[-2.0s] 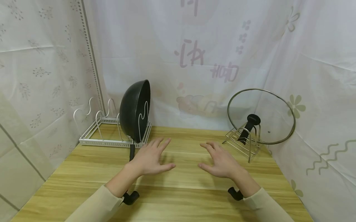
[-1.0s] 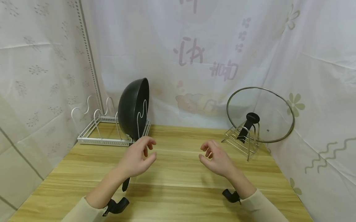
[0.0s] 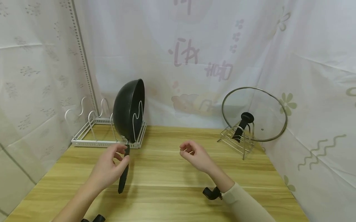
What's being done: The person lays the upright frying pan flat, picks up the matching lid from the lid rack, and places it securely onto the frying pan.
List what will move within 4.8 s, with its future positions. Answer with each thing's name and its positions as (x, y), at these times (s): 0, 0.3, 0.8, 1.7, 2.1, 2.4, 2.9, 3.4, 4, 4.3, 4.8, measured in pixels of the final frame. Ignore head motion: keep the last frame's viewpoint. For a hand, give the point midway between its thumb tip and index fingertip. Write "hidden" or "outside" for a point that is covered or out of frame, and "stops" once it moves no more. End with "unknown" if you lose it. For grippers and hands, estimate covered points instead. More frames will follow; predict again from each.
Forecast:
left hand: (123, 153) (116, 156) (124, 164) (128, 173) (127, 178) (127, 178) (127, 178) (126, 175) stops
right hand: (175, 151) (168, 148) (159, 145) (139, 147) (126, 147) (119, 147) (114, 145) stops

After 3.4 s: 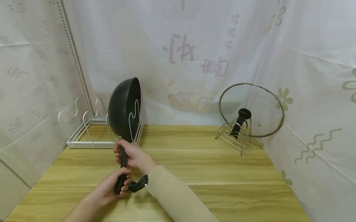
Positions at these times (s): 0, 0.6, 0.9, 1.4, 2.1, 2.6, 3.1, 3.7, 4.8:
black frying pan: (125, 111) (125, 111) (125, 110) (125, 110) (126, 109) (125, 106) (122, 102) (119, 96) (117, 84)
left hand: (124, 176) (124, 177) (122, 177) (122, 176) (121, 176) (120, 174) (118, 174) (117, 173) (116, 170)
right hand: (110, 146) (113, 147) (113, 147) (113, 147) (112, 147) (111, 145) (109, 142) (106, 140) (104, 136)

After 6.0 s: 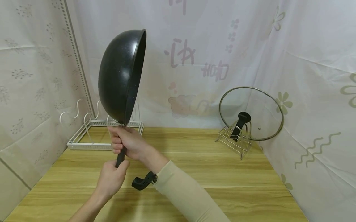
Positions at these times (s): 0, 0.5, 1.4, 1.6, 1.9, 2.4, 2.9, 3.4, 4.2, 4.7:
black frying pan: (122, 77) (129, 75) (146, 79) (149, 81) (154, 82) (161, 86) (167, 94) (172, 96) (176, 104) (178, 109)
left hand: (119, 169) (122, 169) (127, 173) (128, 173) (129, 172) (130, 170) (131, 169) (133, 169) (137, 166) (140, 167)
right hand: (107, 134) (113, 133) (125, 133) (128, 133) (131, 132) (136, 131) (141, 130) (146, 130) (150, 131) (154, 133)

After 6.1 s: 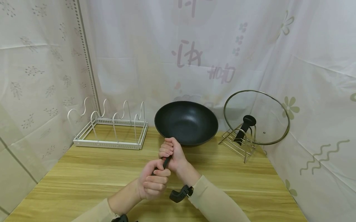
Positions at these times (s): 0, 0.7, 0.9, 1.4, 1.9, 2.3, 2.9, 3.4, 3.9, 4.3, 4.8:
black frying pan: (186, 124) (188, 129) (188, 131) (189, 133) (190, 134) stops
left hand: (153, 173) (154, 176) (155, 176) (156, 177) (157, 177) (157, 179) (158, 179) (159, 180) (163, 179) (168, 176) (163, 177)
right hand: (164, 143) (166, 148) (166, 149) (167, 150) (168, 151) (168, 152) (169, 153) (168, 152) (164, 153) (162, 152) (168, 156)

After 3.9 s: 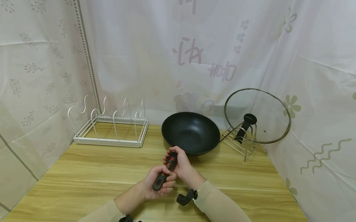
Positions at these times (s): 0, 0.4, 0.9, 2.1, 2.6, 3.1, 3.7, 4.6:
left hand: (163, 177) (168, 174) (163, 175) (147, 162) (153, 159) (164, 162) stops
right hand: (164, 151) (163, 150) (168, 154) (189, 162) (204, 145) (217, 135) (215, 132) (216, 133)

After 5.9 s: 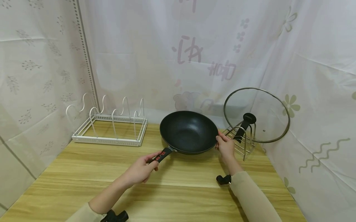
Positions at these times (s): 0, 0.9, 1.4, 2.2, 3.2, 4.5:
left hand: (155, 158) (149, 155) (146, 153) (143, 150) (139, 146) (139, 146)
right hand: (214, 134) (212, 137) (211, 138) (210, 140) (208, 142) (220, 134)

